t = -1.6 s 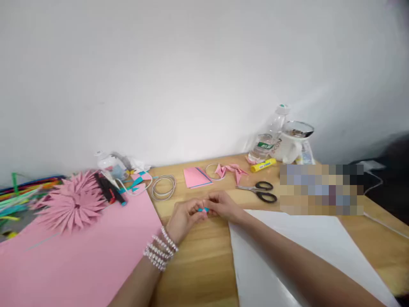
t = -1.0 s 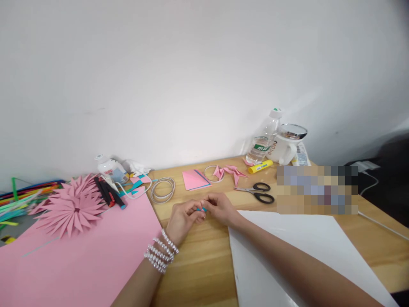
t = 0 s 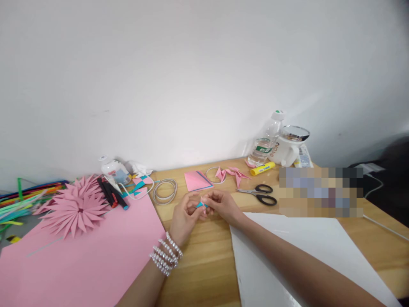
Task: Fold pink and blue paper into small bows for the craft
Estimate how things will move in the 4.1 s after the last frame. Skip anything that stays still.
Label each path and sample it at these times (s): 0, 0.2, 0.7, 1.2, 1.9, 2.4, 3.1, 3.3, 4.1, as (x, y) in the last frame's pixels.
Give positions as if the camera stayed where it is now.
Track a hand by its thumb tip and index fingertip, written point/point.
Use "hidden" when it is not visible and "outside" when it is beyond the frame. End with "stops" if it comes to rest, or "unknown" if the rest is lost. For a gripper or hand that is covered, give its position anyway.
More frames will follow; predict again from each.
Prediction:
left hand: (206, 207)/(202, 198) (204, 204)/(201, 201) (204, 206)/(203, 203) (203, 203)/(200, 201) (205, 206)/(204, 203) (205, 205)/(202, 204) (206, 204)/(206, 204) (205, 203)/(203, 208) (205, 203)/(202, 208)
right hand: (203, 200)/(205, 204) (205, 200)/(203, 202) (206, 208)/(201, 204) (203, 205)/(205, 203) (203, 205)/(204, 203) (202, 204)/(202, 205) (206, 201)/(209, 206) (205, 205)/(208, 208) (202, 203)/(204, 207)

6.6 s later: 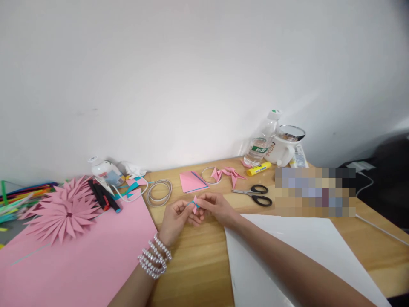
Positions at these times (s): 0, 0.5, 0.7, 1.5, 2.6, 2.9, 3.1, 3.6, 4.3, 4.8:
small pink and blue paper bow: (195, 204) (193, 205) (194, 204) (196, 205) (196, 203) (194, 201) (193, 203) (193, 208) (197, 212) (192, 204)
left hand: (197, 205)/(196, 212) (198, 207)/(193, 214) (201, 209)/(197, 214) (202, 209)/(199, 218) (192, 208)/(197, 198) (189, 200)/(194, 205) (194, 204)/(197, 212) (199, 209)/(199, 212) (201, 210)/(200, 218) (194, 202)/(196, 210)
right hand: (198, 202)/(198, 209) (195, 203)/(199, 210) (197, 204)/(199, 208) (199, 205)/(203, 208) (202, 197)/(201, 203) (200, 199)/(199, 201) (198, 202)/(199, 206) (197, 206)/(198, 207) (200, 209)/(201, 211) (198, 203)/(198, 211)

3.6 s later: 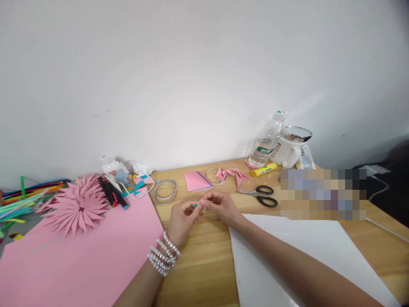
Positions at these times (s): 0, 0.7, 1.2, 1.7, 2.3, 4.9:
small pink and blue paper bow: (197, 206) (202, 209) (197, 201) (195, 205) (199, 196) hidden
left hand: (204, 206)/(204, 209) (205, 207)/(205, 215) (199, 199)/(201, 208) (201, 202)/(200, 210) (195, 196)/(198, 205) unknown

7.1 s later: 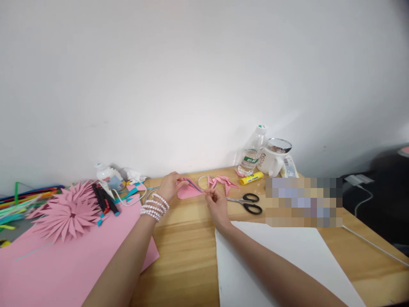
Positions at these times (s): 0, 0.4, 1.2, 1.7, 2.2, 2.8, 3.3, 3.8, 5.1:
blue paper triangle: (194, 185) (193, 185) (194, 185) (194, 185) (194, 186) (193, 187) (191, 184) (178, 195) (182, 248)
pink paper square: (189, 191) (189, 191) (189, 191) (189, 191) (189, 191) (189, 191) (184, 197) (190, 202) (186, 195)
stack of pink paper pieces: (194, 182) (193, 183) (194, 183) (195, 183) (195, 183) (195, 183) (191, 185) (186, 188) (186, 188)
left hand: (185, 181)/(183, 185) (184, 177)/(187, 180) (183, 179)/(184, 185) (183, 180)/(187, 181) (181, 180)/(185, 185) (181, 181)/(187, 181) (188, 177)/(185, 180) (180, 183)/(179, 186) (188, 207)/(185, 194)
right hand: (207, 194)/(205, 193) (207, 196)/(205, 194) (207, 196)/(204, 195) (207, 196)/(204, 194) (206, 196)/(203, 195) (204, 197)/(200, 196) (195, 209)/(186, 198) (203, 196)/(196, 193) (194, 204)/(198, 191)

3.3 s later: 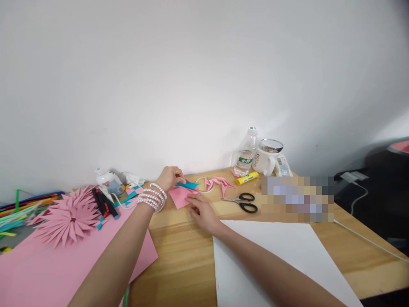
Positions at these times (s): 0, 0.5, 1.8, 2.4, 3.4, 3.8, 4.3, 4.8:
blue paper triangle: (188, 185) (175, 196) (180, 246) stops
pink paper square: (181, 197) (187, 201) (182, 195) (179, 205) (183, 203) (180, 207) stops
left hand: (185, 178)/(183, 181) (177, 184)/(176, 187) (185, 207)/(182, 195) (179, 207)/(181, 195) (175, 202)/(178, 203) (182, 207)/(184, 206) (183, 207)/(183, 204) (180, 205)/(182, 201)
right hand: (192, 210)/(183, 199) (200, 196)/(193, 193) (190, 204)/(194, 191) (189, 203)/(191, 209) (188, 208)/(187, 200) (187, 209)/(186, 203) (188, 208)/(187, 209) (190, 204)/(188, 209)

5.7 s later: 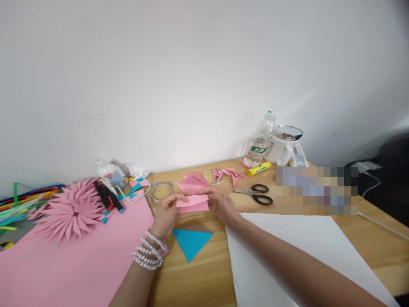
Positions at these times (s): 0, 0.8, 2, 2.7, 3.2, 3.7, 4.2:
pink paper square: (193, 204) (196, 206) (195, 210) (195, 211) (197, 212) (198, 215) (197, 210)
left hand: (186, 204)/(188, 202) (190, 199)/(188, 192) (194, 201)/(193, 199) (193, 201)/(194, 200) (193, 202)/(194, 201) (191, 201)/(191, 207) (188, 199)/(186, 207)
right hand: (207, 193)/(198, 195) (198, 206)/(194, 202) (200, 202)/(200, 205) (199, 203)/(200, 206) (201, 200)/(202, 204) (200, 200)/(201, 204) (197, 204)/(205, 210)

